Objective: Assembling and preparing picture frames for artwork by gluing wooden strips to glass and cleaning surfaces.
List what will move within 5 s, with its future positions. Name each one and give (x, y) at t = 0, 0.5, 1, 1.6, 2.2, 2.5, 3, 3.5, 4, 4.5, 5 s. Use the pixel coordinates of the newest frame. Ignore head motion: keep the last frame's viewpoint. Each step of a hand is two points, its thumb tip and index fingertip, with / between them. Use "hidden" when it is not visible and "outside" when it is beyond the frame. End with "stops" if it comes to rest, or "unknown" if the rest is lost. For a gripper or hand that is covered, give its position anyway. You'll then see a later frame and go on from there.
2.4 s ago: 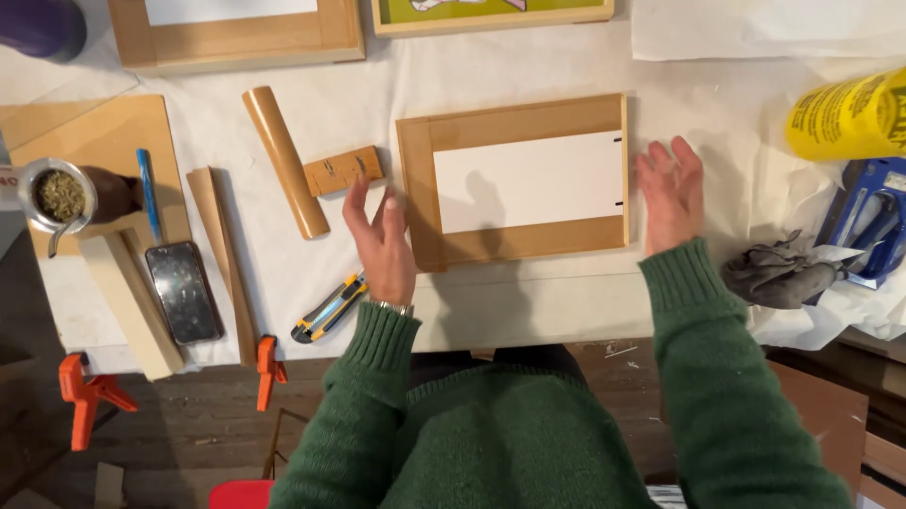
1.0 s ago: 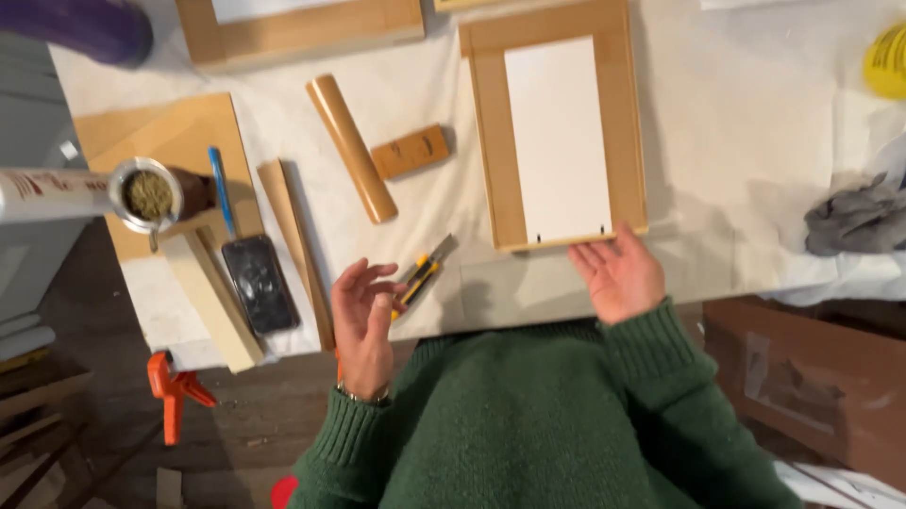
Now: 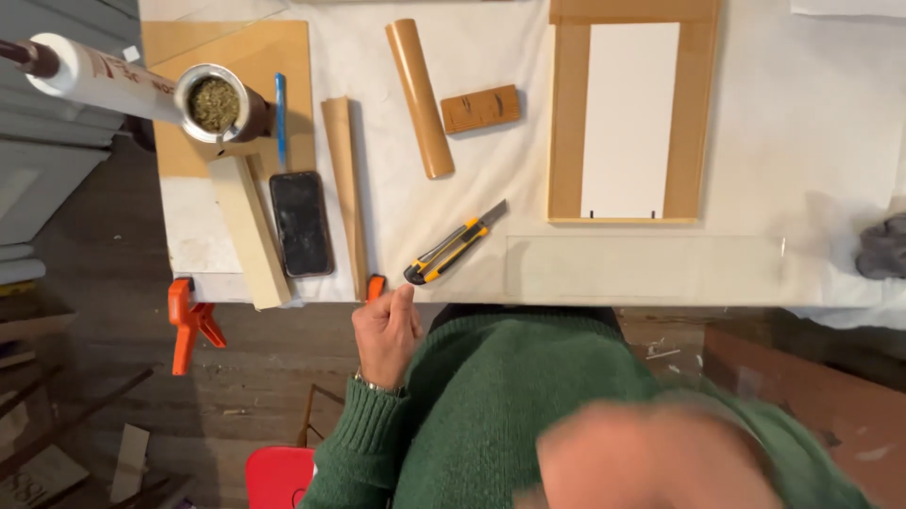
brown paper tape strip: (420, 99) (420, 99) (453, 90) (423, 88) (340, 82) (388, 180) (352, 162) (355, 205) (483, 212) (681, 294) (681, 313)
brown paper tape strip: hidden hidden hidden hidden (345, 43) (356, 83) (339, 61) (300, 90) (452, 225) (499, 223) (633, 91)
left hand: (406, 289)/(413, 326) (387, 325)/(404, 356) (380, 332)/(399, 362) (386, 320)/(403, 350) (393, 310)/(408, 342) (396, 308)/(410, 339) (391, 298)/(406, 329) (308, 271)/(270, 261) (459, 193)/(451, 166) (474, 241)/(491, 201) (608, 155)/(597, 117)
right hand: (563, 436)/(549, 416) (458, 185)/(438, 141) (501, 57)/(505, 39) (450, 41)/(441, 26) (411, 91)/(404, 85) (412, 169)/(406, 157) (388, 141)/(387, 132) (361, 176)/(372, 172) (514, 191)/(511, 191) (764, 285)/(770, 264) (771, 313)/(773, 295)

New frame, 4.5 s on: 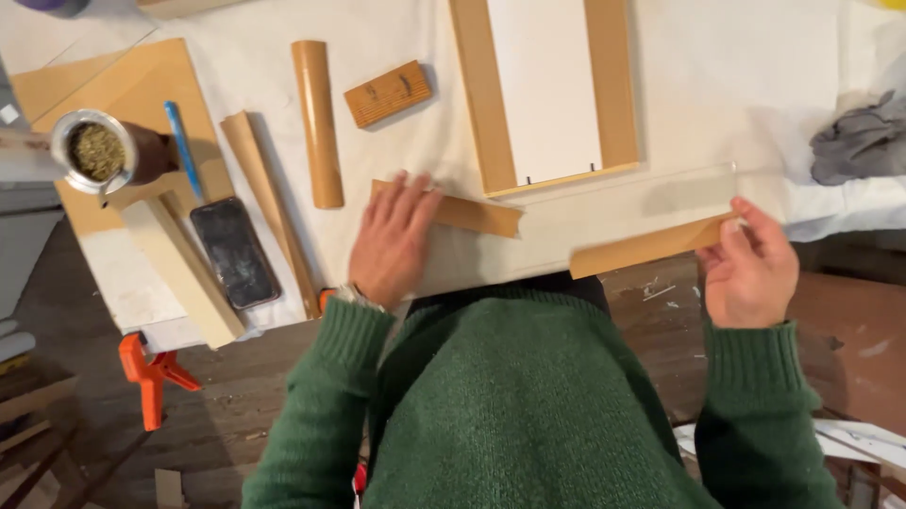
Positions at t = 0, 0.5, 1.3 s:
brown paper tape strip: (651, 246) (661, 263) (608, 238)
brown paper tape strip: (450, 211) (556, 47) (721, 15)
left hand: (429, 235)/(436, 191) (546, 120)/(529, 81) (455, 282)/(446, 268)
right hand: (731, 224)/(734, 201) (744, 249)/(745, 230) (668, 228)/(664, 225)

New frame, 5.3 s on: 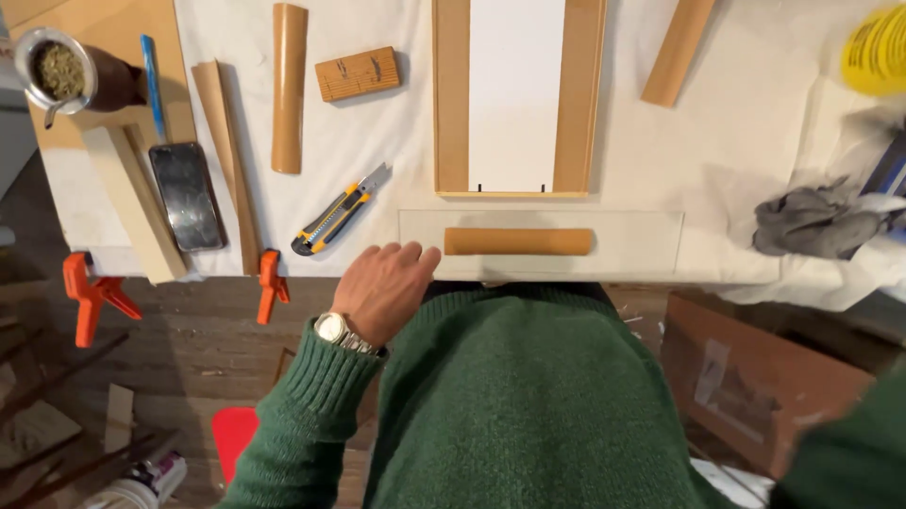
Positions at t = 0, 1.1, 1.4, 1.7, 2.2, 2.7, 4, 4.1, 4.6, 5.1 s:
brown paper tape strip: (518, 242) (469, 233) (470, 235) (492, 231) (615, 236) (599, 234) (517, 232) (521, 227) (525, 238) (504, 236)
black foam brush with wooden handle: hidden (518, 236) (521, 237) (584, 235) (633, 269) (661, 304) (444, 273) (534, 249) (448, 259) (541, 247)
left hand: (426, 271)/(428, 266) (397, 262)/(427, 235) (399, 265)/(423, 238) (397, 263)/(396, 247) (393, 270)/(375, 261) (500, 239)/(503, 227) (630, 214)/(612, 195) (630, 218)/(604, 196) (612, 221)/(615, 211) (590, 217)/(616, 213)

